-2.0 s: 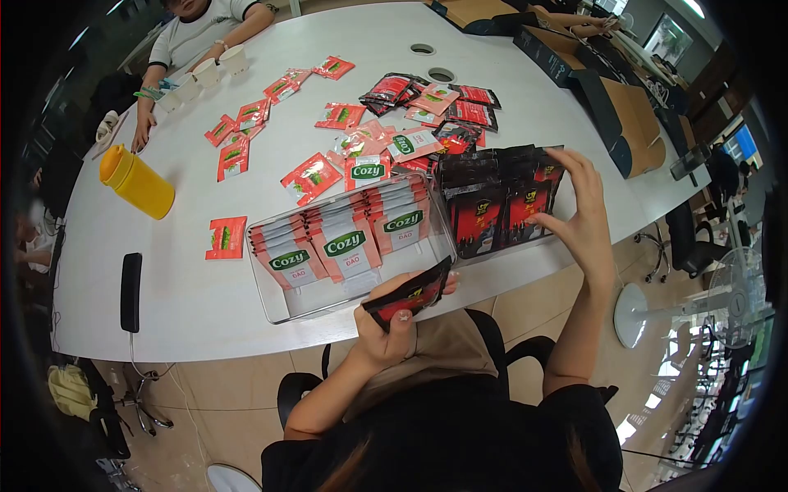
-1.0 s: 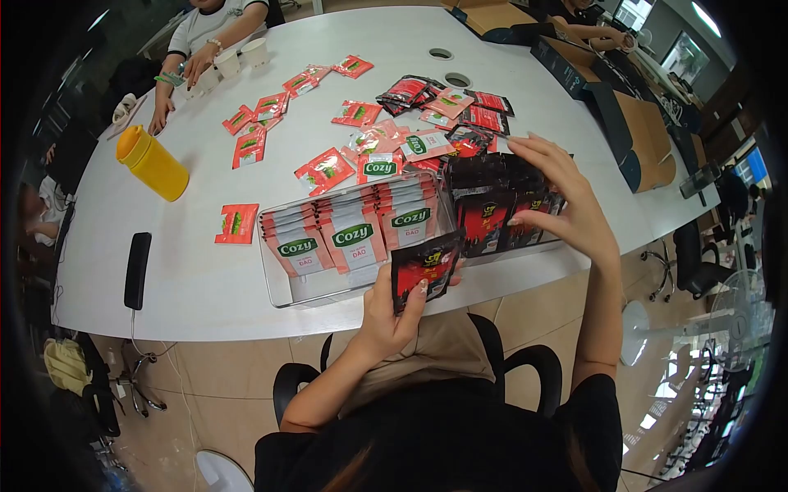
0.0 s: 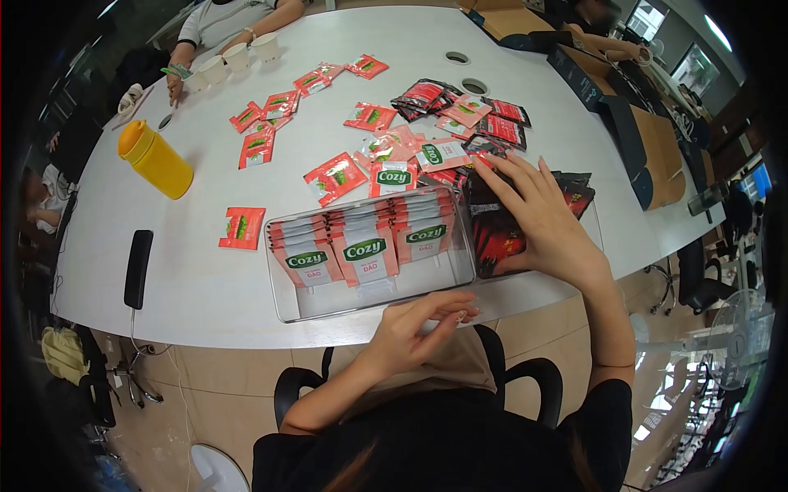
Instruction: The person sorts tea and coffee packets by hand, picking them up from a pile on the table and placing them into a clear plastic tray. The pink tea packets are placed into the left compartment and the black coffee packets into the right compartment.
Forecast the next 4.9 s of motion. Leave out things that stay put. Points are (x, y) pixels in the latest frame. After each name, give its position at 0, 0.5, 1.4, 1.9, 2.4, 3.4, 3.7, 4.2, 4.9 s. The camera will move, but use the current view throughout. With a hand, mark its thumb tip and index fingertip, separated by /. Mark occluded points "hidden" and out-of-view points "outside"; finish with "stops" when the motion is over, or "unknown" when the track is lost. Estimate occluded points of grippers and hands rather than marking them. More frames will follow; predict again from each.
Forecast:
coral pink Cozy tea packet: (256, 148) (256, 148) (256, 148) (256, 148) (256, 148) (256, 148) (257, 148) (258, 141) (236, 203)

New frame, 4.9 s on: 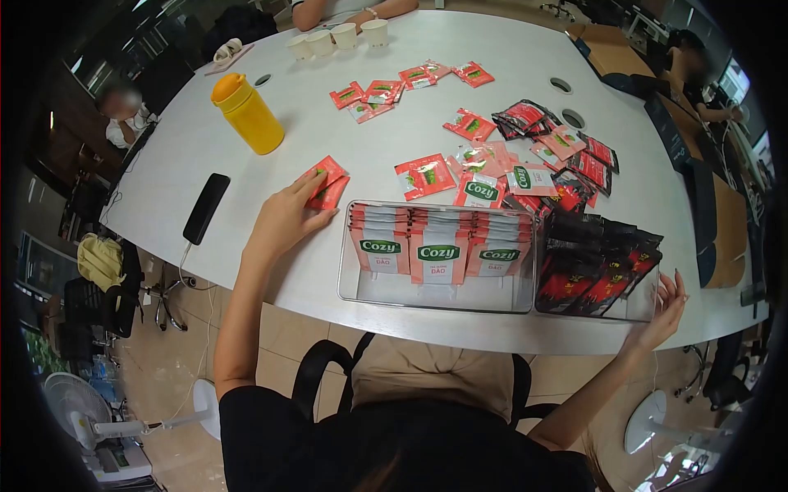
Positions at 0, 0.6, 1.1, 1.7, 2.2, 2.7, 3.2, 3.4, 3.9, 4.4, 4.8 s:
coral pink Cozy tea packet: (323, 175) (319, 131) hidden hidden (336, 107) (297, 176) (321, 155) (298, 180) (313, 230) (296, 213) (294, 219)
coral pink Cozy tea packet: (330, 194) (318, 138) hidden hidden (332, 126) (290, 200) (320, 181) (297, 200) (318, 262) (299, 244) (302, 254)
coral pink Cozy tea packet: (383, 92) (383, 92) (390, 88) (391, 83) (360, 100) (301, 139) (312, 111) (287, 131) (369, 211) (365, 267) (368, 274)
pale pink Cozy tea packet: hidden hidden hidden hidden (343, 72) (295, 123) (388, 79) (455, 117) (452, 135) (450, 152) (450, 152)
left hand: (332, 213)/(322, 176) (306, 155)/(313, 129) (379, 105)/(397, 82) (386, 100)/(384, 91) (316, 101)/(317, 90) (256, 171)/(268, 157) (284, 148)/(297, 127) (254, 169)/(273, 149) (283, 233)/(304, 208) (264, 225)/(280, 205) (269, 231)/(283, 213)
right hand: (684, 295)/(679, 272) (677, 290)/(677, 274) (677, 290)/(677, 274) (676, 288)/(677, 274) (684, 303)/(685, 288) (542, 290)/(544, 272) (400, 82)/(416, 58) (461, 109)/(476, 87) (361, 219)/(358, 187) (378, 271)/(354, 234) (367, 319)/(375, 293)

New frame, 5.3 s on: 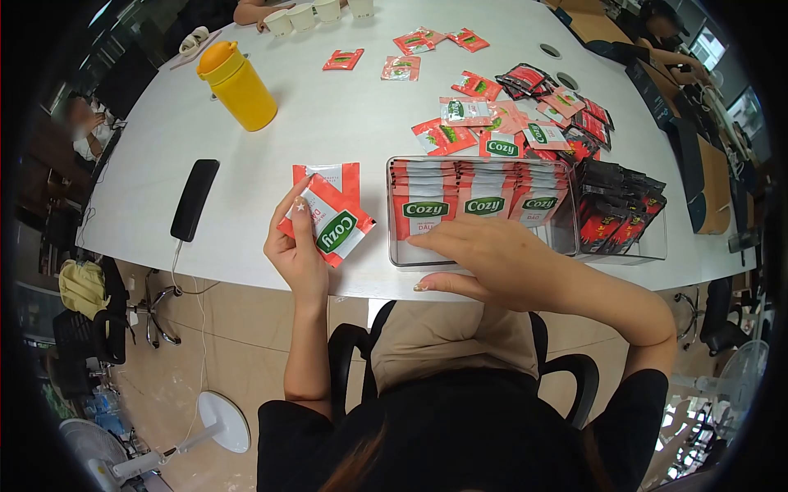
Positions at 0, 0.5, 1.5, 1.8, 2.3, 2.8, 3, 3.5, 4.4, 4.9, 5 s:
coral pink Cozy tea packet: (330, 184) (401, 234) (489, 222) (487, 230) (486, 225) stops
coral pink Cozy tea packet: (330, 225) (413, 281) (542, 217) stops
coral pink Cozy tea packet: (425, 216) (437, 208) (440, 227) (441, 232) (434, 211) (436, 213) (432, 213) (428, 218) stops
left hand: (296, 203)/(305, 183) (407, 281)/(378, 240) (484, 231)/(529, 184) (441, 230)/(505, 139) (423, 225)/(480, 144) (443, 225)/(483, 144) (459, 213)/(475, 125) (406, 111)/(411, 105) (393, 108)/(383, 98) stops
right hand: (430, 288)/(421, 243) (459, 288)/(470, 263) (553, 241)/(557, 215) (516, 292)/(512, 244) (503, 287)/(501, 241) (496, 283)/(495, 234) (495, 287)/(495, 232) (707, 242)/(675, 194) (685, 252)/(674, 242) (687, 246)/(676, 256) (687, 244)/(675, 255)

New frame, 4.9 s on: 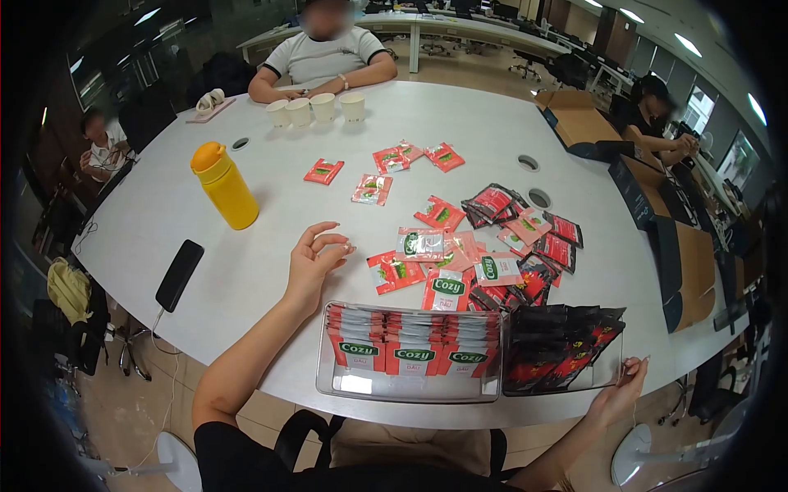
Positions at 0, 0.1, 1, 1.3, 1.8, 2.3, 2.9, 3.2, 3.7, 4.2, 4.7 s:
pale pink Cozy tea packet: (421, 244) (421, 244) (421, 244) (421, 244) (421, 244) (438, 240) (455, 218) (416, 203) (259, 286) (380, 445) (425, 429)
pale pink Cozy tea packet: (459, 250) (459, 250) (459, 250) (459, 250) (459, 250) (459, 250) (467, 237) (438, 221) (292, 268) (352, 457) (318, 398)
pale pink Cozy tea packet: hidden hidden hidden hidden hidden hidden (463, 252) (429, 245) (288, 278) (332, 473) (278, 428)
left hand: (345, 247)/(336, 227) (346, 248)/(336, 227) (325, 230)/(323, 218) (331, 231)/(323, 218) (400, 223)/(406, 208) (423, 266)/(455, 226) (452, 242)/(447, 222) (422, 228)/(409, 213) (283, 284)/(280, 273) (354, 438)/(362, 434) (301, 404)/(293, 387)
right hand: (648, 362)/(634, 374) (647, 361)/(633, 373) (647, 361)/(632, 375) (647, 362)/(633, 375) (647, 361)/(633, 375) (647, 362)/(632, 376) (646, 362)/(632, 378) (645, 362)/(630, 378) (643, 397)/(629, 395) (402, 456)/(393, 450) (434, 424)/(452, 418)

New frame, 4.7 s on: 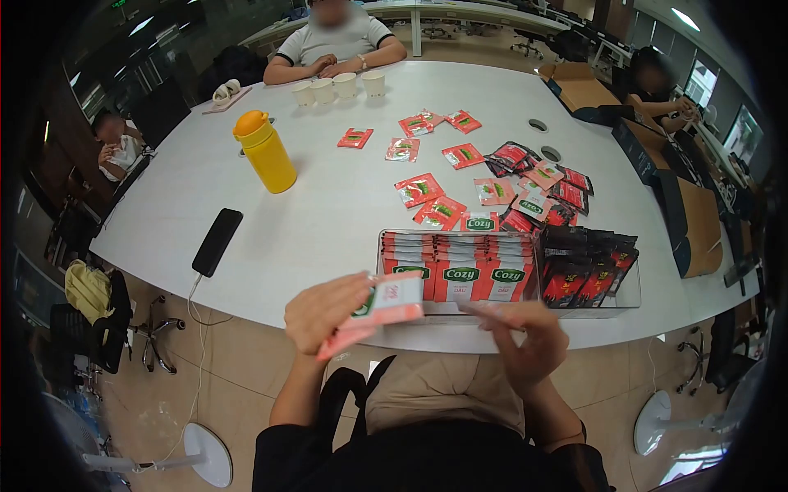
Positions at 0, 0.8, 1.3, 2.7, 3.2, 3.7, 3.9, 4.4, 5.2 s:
pale pink Cozy tea packet: (489, 315) (528, 270) (533, 250) (504, 278) (509, 283) stops
pale pink Cozy tea packet: (388, 299) (342, 260) (343, 261) (345, 263) (399, 300) (466, 316) (489, 301) (437, 300) (468, 287)
pale pink Cozy tea packet: (347, 337) (315, 280) (313, 285) (318, 285) (365, 343) (362, 343) (355, 311) (408, 329) (411, 285)
left hand: (372, 308)/(365, 289) (331, 266)/(326, 258) (336, 268)/(329, 260) (339, 269)/(331, 262) (385, 309)/(379, 296) (394, 330)/(383, 305) (379, 314)/(359, 280) (419, 322)/(413, 269) (399, 290)/(390, 238)
right hand: (492, 319)/(510, 303) (534, 278)/(537, 266) (551, 278)/(550, 256) (521, 278)/(514, 250) (483, 307)/(485, 279) (478, 338)/(490, 319) (500, 320)/(505, 312) (466, 335)/(450, 309) (470, 291)/(465, 271)

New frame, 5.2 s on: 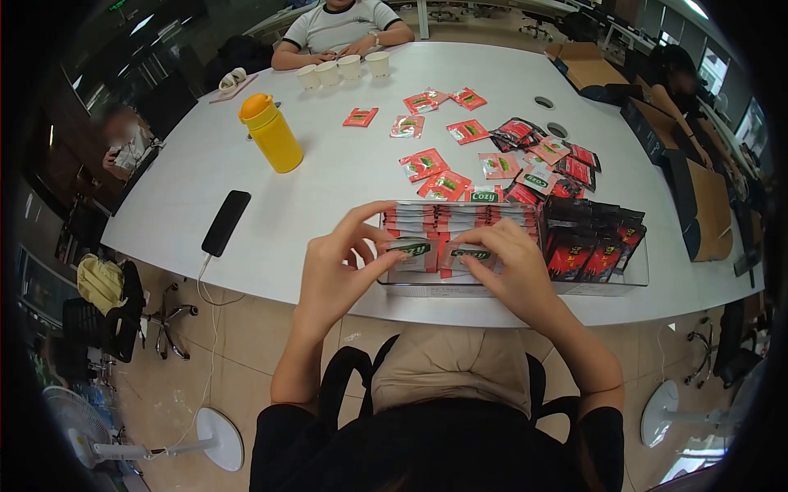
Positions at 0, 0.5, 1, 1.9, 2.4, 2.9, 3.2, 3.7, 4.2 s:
left hand: (398, 257)/(388, 205) (409, 259)/(427, 190) (426, 255)/(438, 201) (374, 487)/outside outside outside (308, 320)/(319, 243) (343, 216)/(338, 199) (341, 221)/(318, 202)
right hand: (471, 260)/(464, 239) (457, 289)/(466, 282) (459, 289)/(460, 260) unknown

